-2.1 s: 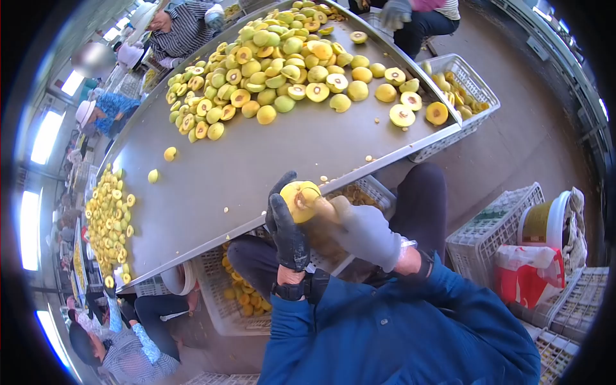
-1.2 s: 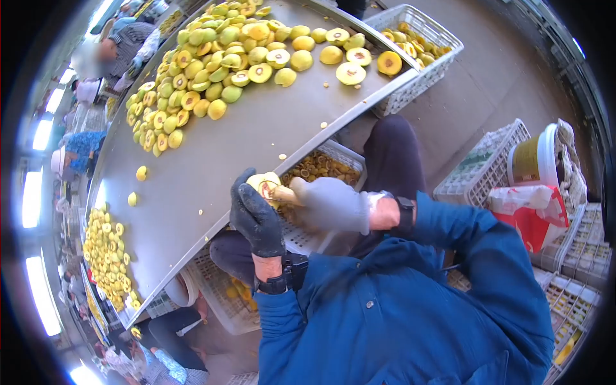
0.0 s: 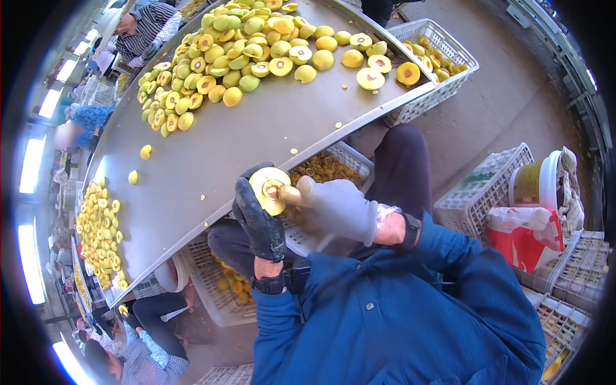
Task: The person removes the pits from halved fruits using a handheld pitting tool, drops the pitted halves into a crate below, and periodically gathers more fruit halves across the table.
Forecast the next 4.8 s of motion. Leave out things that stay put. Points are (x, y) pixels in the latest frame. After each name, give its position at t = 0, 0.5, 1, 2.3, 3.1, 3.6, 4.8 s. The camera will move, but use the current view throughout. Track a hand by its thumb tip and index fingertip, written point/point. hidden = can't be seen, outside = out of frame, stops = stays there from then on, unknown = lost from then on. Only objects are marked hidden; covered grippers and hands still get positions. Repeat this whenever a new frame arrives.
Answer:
wooden-handled pitting tool: (290, 194) (298, 197) (299, 214) (316, 212) hidden hidden hidden
yellow peach half: (269, 190) (275, 184) (288, 197) (193, 269) hidden hidden hidden
bunch of peach halves: (224, 79) (224, 79) (224, 79) (224, 79) (214, 82) (194, 101) (241, 92)
left hand: (237, 191)/(262, 175) (245, 174)/(267, 157) (263, 188)/(286, 176) (178, 267)/(175, 263) (229, 88)/(214, 76) (183, 97)/(170, 94) (235, 73)/(230, 65)
right hand: (301, 209)/(307, 195) (299, 220)/(296, 219) (304, 230)/(306, 224) (317, 216)/(320, 210) (327, 214)/(325, 209) (318, 211)/(314, 207) (334, 197)/(329, 191)

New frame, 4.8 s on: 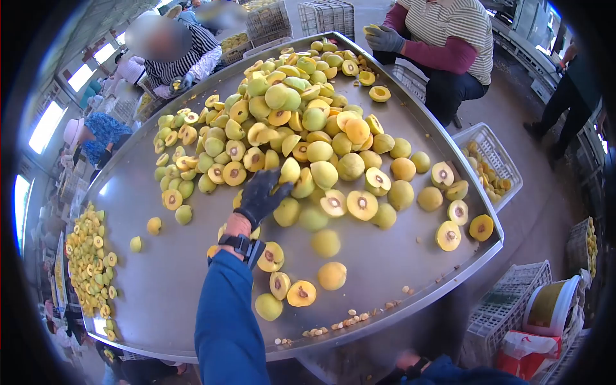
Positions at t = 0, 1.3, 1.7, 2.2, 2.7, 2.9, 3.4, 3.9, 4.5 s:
wooden-handled pitting tool: hidden hidden hidden (415, 366) outside outside outside outside outside
yellow peach half: hidden hidden hidden (372, 384) outside outside outside outside outside
bunch of peach halves: (294, 217) (324, 270) (328, 288) (306, 295) stops
left hand: (289, 187)/(282, 169) (327, 253)/(330, 231) (334, 270)/(342, 241) outside/(364, 364) outside outside outside outside outside
right hand: (377, 345)/(371, 335) (355, 353)/(352, 348) (368, 357)/(364, 351) (399, 383)/(410, 362) outside outside outside outside outside

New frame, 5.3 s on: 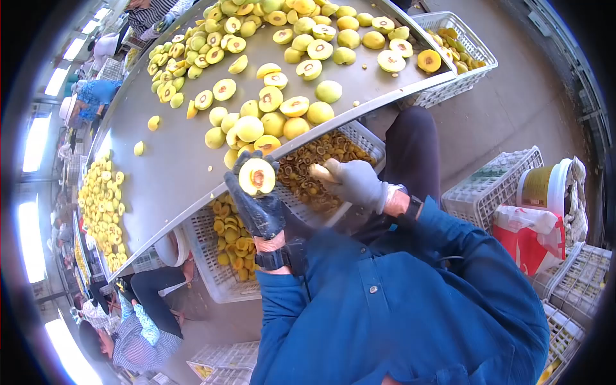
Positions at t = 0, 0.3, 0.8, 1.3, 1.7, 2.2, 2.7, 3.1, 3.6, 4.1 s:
wooden-handled pitting tool: (321, 173) (314, 188) (297, 194) (289, 184) (299, 185) (340, 168) (342, 177) (282, 171) (295, 182) (304, 204)
yellow peach half: (257, 177) (241, 211) (262, 184) (264, 169) (290, 182) (221, 230) hidden hidden hidden hidden
yellow peach half: (249, 128) (249, 128) (249, 128) (249, 128) (249, 128) (249, 128) (248, 122) (247, 167) (271, 177) (279, 182)
left hand: (232, 176)/(244, 154) (226, 230)/(218, 178) (212, 206)/(232, 141) (268, 192)/(261, 163) (293, 190)/(281, 167) (211, 230)/(205, 220) (254, 131)/(254, 108) (236, 177)/(257, 161) (243, 189)/(269, 168) (239, 176)/(281, 155)
right hand: (327, 185)/(327, 173) (292, 207)/(286, 179) (291, 211)/(288, 173) (292, 196)/(292, 171) (302, 199)/(304, 187) (344, 176)/(349, 166) (343, 188)/(345, 174) (286, 189)/(296, 175) (308, 197)/(319, 184) (314, 232)/(322, 233)

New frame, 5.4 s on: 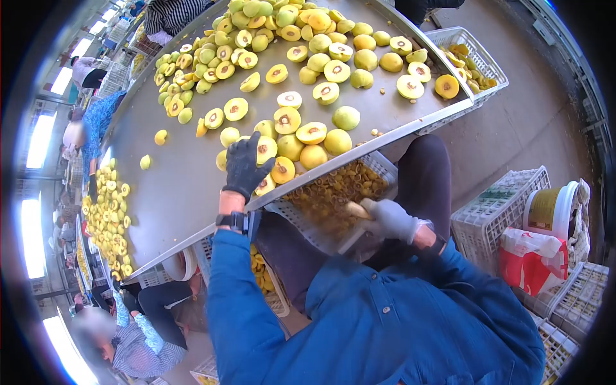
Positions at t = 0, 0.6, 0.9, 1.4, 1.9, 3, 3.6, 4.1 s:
wooden-handled pitting tool: (357, 210) (322, 209) (323, 223) (330, 227) (334, 249) (348, 194) (325, 220) (320, 228)
yellow peach half: (264, 150) (292, 212) (302, 226) (318, 226) (318, 222) hidden hidden hidden
orange-yellow peach half: (282, 170) (282, 170) (282, 170) (282, 170) (282, 170) (282, 174) (304, 222) (309, 224)
left hand: (271, 161)/(258, 132) (293, 216)/(279, 196) (305, 222)/(296, 202) (314, 212)/(310, 197) (272, 206)/(315, 190) (287, 169)/(276, 161) (283, 228)/(300, 207) (279, 221)/(299, 195)
right hand: (359, 220)/(367, 214) (320, 223)/(324, 212) (333, 237)/(338, 226) (345, 241)/(348, 228) (338, 274)/(339, 279) (346, 212)/(349, 206) (334, 233)/(341, 223) (326, 250)/(323, 232)

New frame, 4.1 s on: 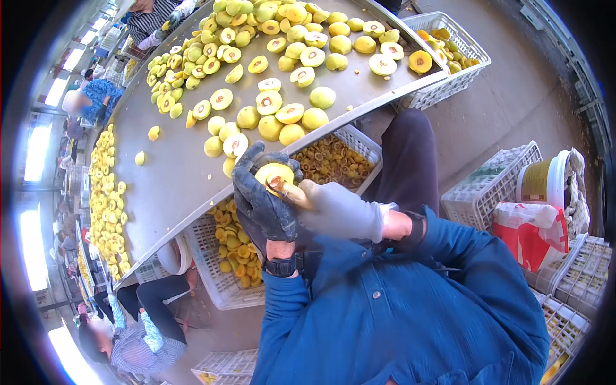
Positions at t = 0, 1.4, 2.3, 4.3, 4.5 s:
wooden-handled pitting tool: (294, 193) (335, 186) (284, 185) (325, 177) (324, 182)
pale peach half: (236, 145) (238, 142) (259, 175) (240, 205) (224, 215)
left hand: (245, 173)/(266, 154) (241, 140)/(225, 128) (257, 167)/(234, 154) (212, 204)/(226, 183) (203, 216)/(202, 204)
right hand: (301, 215)/(297, 197) (339, 192)/(346, 184) (293, 199)/(298, 187) (325, 186)/(331, 182) (327, 190)/(334, 182)

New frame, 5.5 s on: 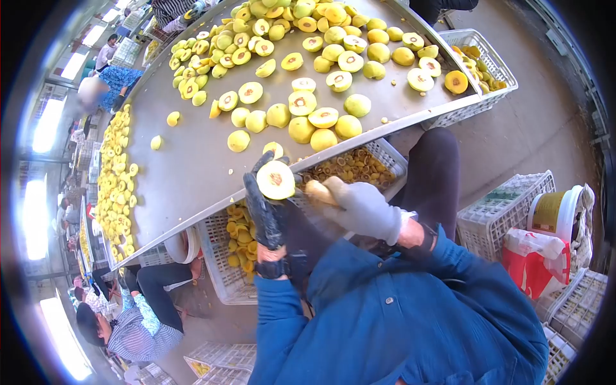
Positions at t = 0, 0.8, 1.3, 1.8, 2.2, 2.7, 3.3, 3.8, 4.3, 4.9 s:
wooden-handled pitting tool: (321, 193) (334, 210) (343, 238) (355, 222) (368, 195) (356, 200) (326, 187) (328, 198) (335, 211) (343, 208)
pale peach half: (276, 180) (314, 200) (322, 224) (339, 194) (258, 204) hidden hidden hidden hidden hidden
yellow peach half: (273, 150) (273, 150) (273, 150) (273, 150) (273, 150) (282, 151) (295, 181) (315, 183) (321, 190) (299, 186)
left hand: (265, 174)/(271, 157) (278, 187)/(309, 173) (280, 228)/(314, 183) (291, 185)/(341, 164) (229, 200)/(243, 183) (282, 151)/(273, 140) (293, 177)/(290, 158) (290, 177)/(302, 156) (292, 185)/(313, 159) (264, 181)/(295, 162)
right hand: (324, 207)/(333, 193) (337, 225)/(346, 216) (344, 259)/(345, 258) (359, 247)/(364, 258) (373, 203)/(377, 198) (358, 206)/(365, 200) (322, 200)/(333, 188) (335, 214)/(344, 202) (335, 234)/(341, 234) (347, 226)/(349, 240)

